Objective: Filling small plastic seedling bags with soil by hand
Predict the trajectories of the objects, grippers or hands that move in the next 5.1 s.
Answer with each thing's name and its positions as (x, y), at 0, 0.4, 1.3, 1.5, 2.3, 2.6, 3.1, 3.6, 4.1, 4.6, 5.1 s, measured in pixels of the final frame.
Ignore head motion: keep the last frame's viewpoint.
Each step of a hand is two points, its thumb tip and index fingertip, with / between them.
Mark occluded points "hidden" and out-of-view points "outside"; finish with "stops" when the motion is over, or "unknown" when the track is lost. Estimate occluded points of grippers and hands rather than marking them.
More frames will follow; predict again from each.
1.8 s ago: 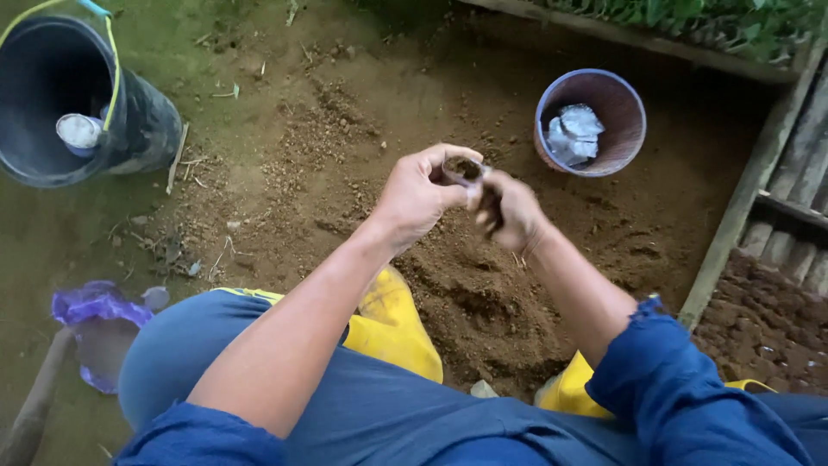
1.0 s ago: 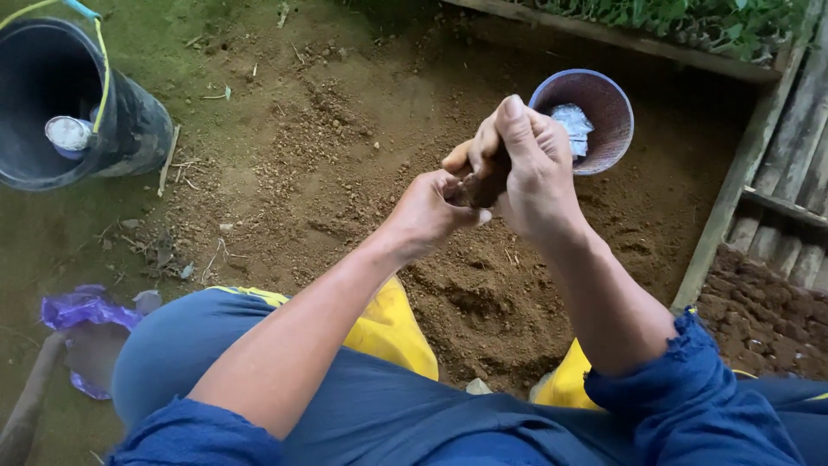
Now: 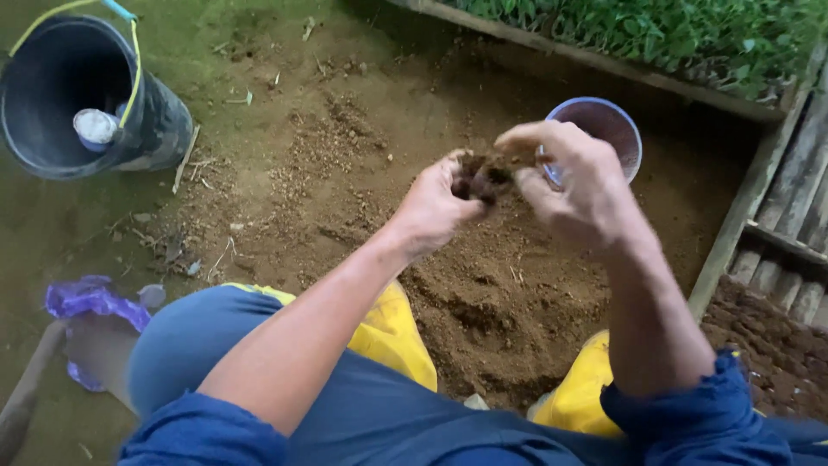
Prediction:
soil-filled small plastic seedling bag: (480, 180) (491, 179) (478, 198) (529, 192) outside (817, 330) (820, 335) hidden hidden hidden hidden
left hand: (496, 213)/(495, 166) (495, 210)/(488, 155) (491, 237)/(503, 193) (511, 244)/(504, 175) (489, 246)/(482, 198) (489, 245)/(481, 199) (487, 247)/(482, 202) (479, 202)/(487, 164) (477, 171)/(481, 97) (470, 181)/(463, 117) (480, 186)/(471, 129)
right hand: (514, 179)/(503, 147) (498, 198)/(497, 168) (496, 217)/(506, 196) (545, 207)/(543, 198) outside (823, 332)/(816, 316) outside/(825, 316) outside (565, 181)/(569, 187) (616, 164)/(623, 171) (608, 151)/(610, 155)

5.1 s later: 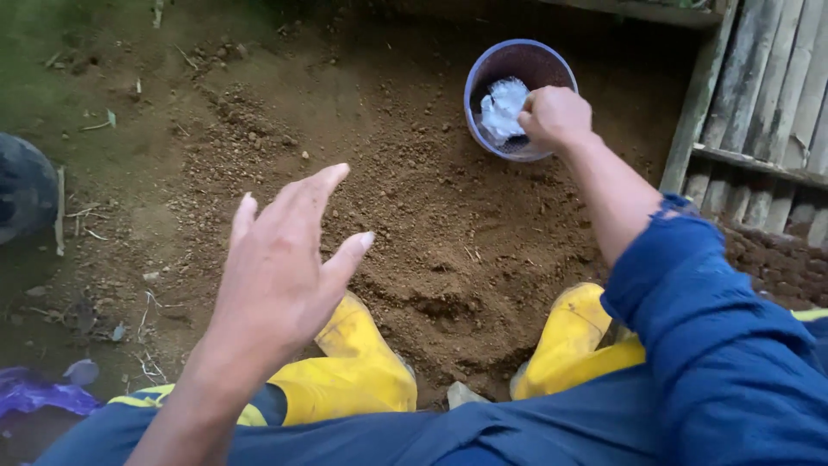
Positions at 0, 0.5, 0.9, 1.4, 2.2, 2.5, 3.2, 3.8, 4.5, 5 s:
small clear plastic seedling bag: hidden (403, 129) (373, 188) (367, 197) (377, 209) (361, 193) (343, 196) (371, 186) (360, 187) (375, 205)
left hand: (359, 239)/(334, 166) (383, 201)/(350, 157) (365, 186)/(364, 185) (374, 187)/(368, 198) (384, 194)/(379, 198) (374, 180)/(365, 189) (334, 204)/(307, 160) (360, 190)/(352, 177) (362, 177)/(364, 206) (367, 194)/(367, 205)
right hand: (526, 117)/(529, 119) (433, 154)/(440, 153) (393, 194)/(392, 181) (384, 168)/(393, 202) (379, 165)/(384, 185) (383, 193)/(379, 190) (509, 108)/(514, 109) (443, 126)/(424, 116) (370, 141)/(381, 189) (481, 71)/(481, 109)

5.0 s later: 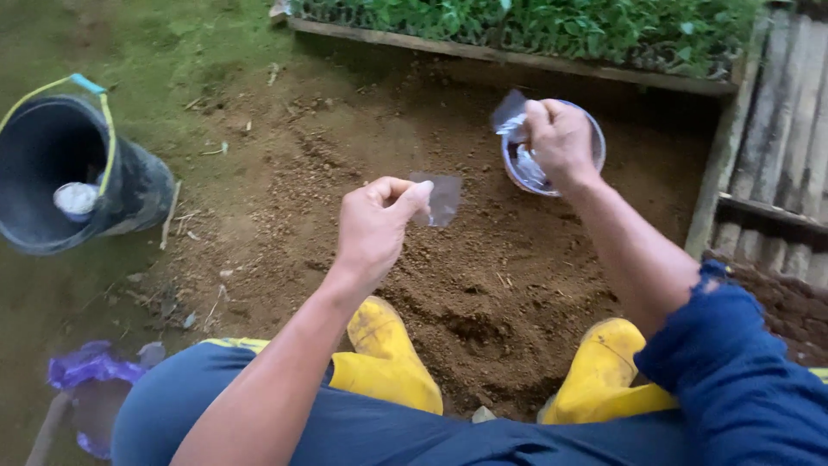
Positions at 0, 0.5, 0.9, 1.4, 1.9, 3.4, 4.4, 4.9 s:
small clear plastic seedling bag: (436, 199) (439, 199) (430, 183) (419, 181) (429, 190) (416, 171) (423, 148) (418, 154)
small clear plastic seedling bag: (510, 113) (543, 147) hidden hidden hidden hidden hidden hidden
left hand: (431, 190)/(429, 200) (429, 195)/(431, 195) (424, 182)/(427, 180) (422, 174)/(429, 179) (418, 167)/(425, 198) (405, 171)/(409, 178) (413, 167)/(395, 151) (413, 170)/(410, 173)
right hand: (529, 109)/(527, 140) (577, 149)/(577, 142) (490, 139)/(475, 132) (424, 163)/(429, 180) (434, 149)/(444, 198) (442, 172)/(431, 157) (426, 169)/(426, 174) (423, 173)/(424, 177)

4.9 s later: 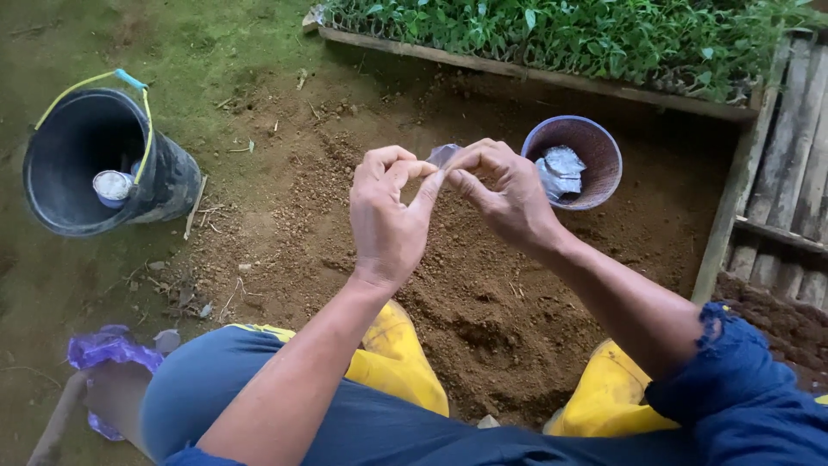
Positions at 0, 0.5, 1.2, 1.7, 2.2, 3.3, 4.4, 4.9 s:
small clear plastic seedling bag: (444, 158) (450, 166) (444, 166) (428, 187) (429, 197) (473, 241) (429, 223) (438, 221)
left hand: (438, 173)/(435, 176) (450, 184)/(448, 179) (450, 190)/(447, 159) (440, 210)/(434, 178) (435, 224)/(431, 187) (467, 277)/(469, 257) (436, 256)/(439, 228) (438, 257)/(445, 229)
right hand: (448, 177)/(448, 181) (454, 174)/(452, 176) (456, 174)/(451, 176) (452, 240)/(445, 216) (465, 321)/(459, 310) (496, 151)/(491, 202) (464, 311)/(464, 277) (469, 321)/(480, 323)

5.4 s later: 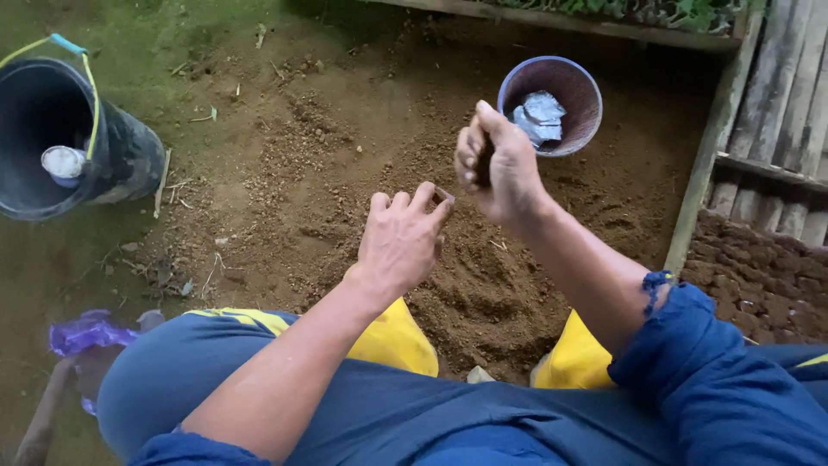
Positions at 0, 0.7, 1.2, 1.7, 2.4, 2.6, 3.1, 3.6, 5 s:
small clear plastic seedling bag: (439, 199) (432, 184) (432, 168) (420, 181) (412, 177) (409, 164) stops
left hand: (434, 231)/(443, 205) (434, 223)/(440, 189) (419, 219)/(408, 169) (436, 209)/(430, 166) (434, 199)/(426, 162) (421, 193)/(418, 156) (420, 193)/(417, 156) (421, 192)/(418, 154) (428, 191)/(415, 153)
right hand: (482, 106)/(482, 152) (445, 203)/(426, 163) (424, 190)/(422, 169) (419, 205)/(398, 176) (457, 172)/(420, 173) (469, 158)/(459, 157) (492, 238)/(499, 241) (511, 213)/(508, 210) (522, 200)/(520, 185)

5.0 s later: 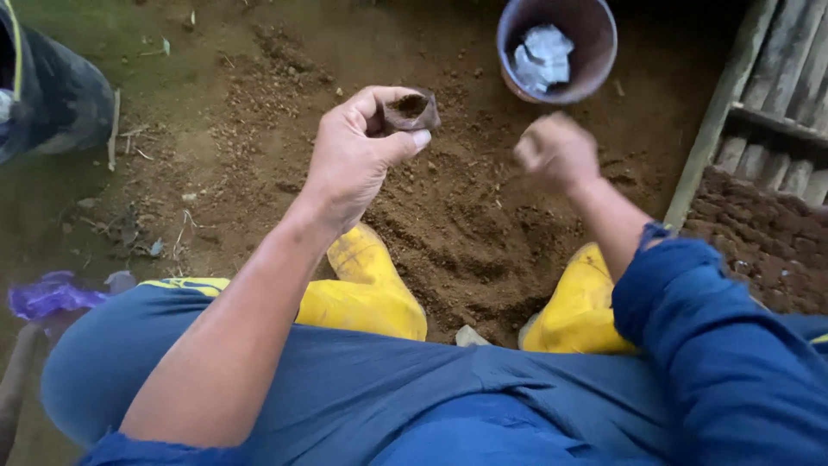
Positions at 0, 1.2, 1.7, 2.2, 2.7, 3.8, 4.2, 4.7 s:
small clear plastic seedling bag: (410, 111) (452, 153) (442, 138) (430, 129) (437, 136) stops
left hand: (435, 142)/(420, 94) (457, 180)/(465, 148) (461, 178)/(452, 130) (455, 162)/(443, 116) (455, 171)/(448, 125) stops
right hand: (529, 155)/(527, 139) outside/(487, 65) (466, 68)/(429, 88) (488, 106)/(451, 129) (456, 154)/(452, 143) (484, 128)/(457, 149) (490, 112)/(446, 128) (492, 111)/(441, 131)

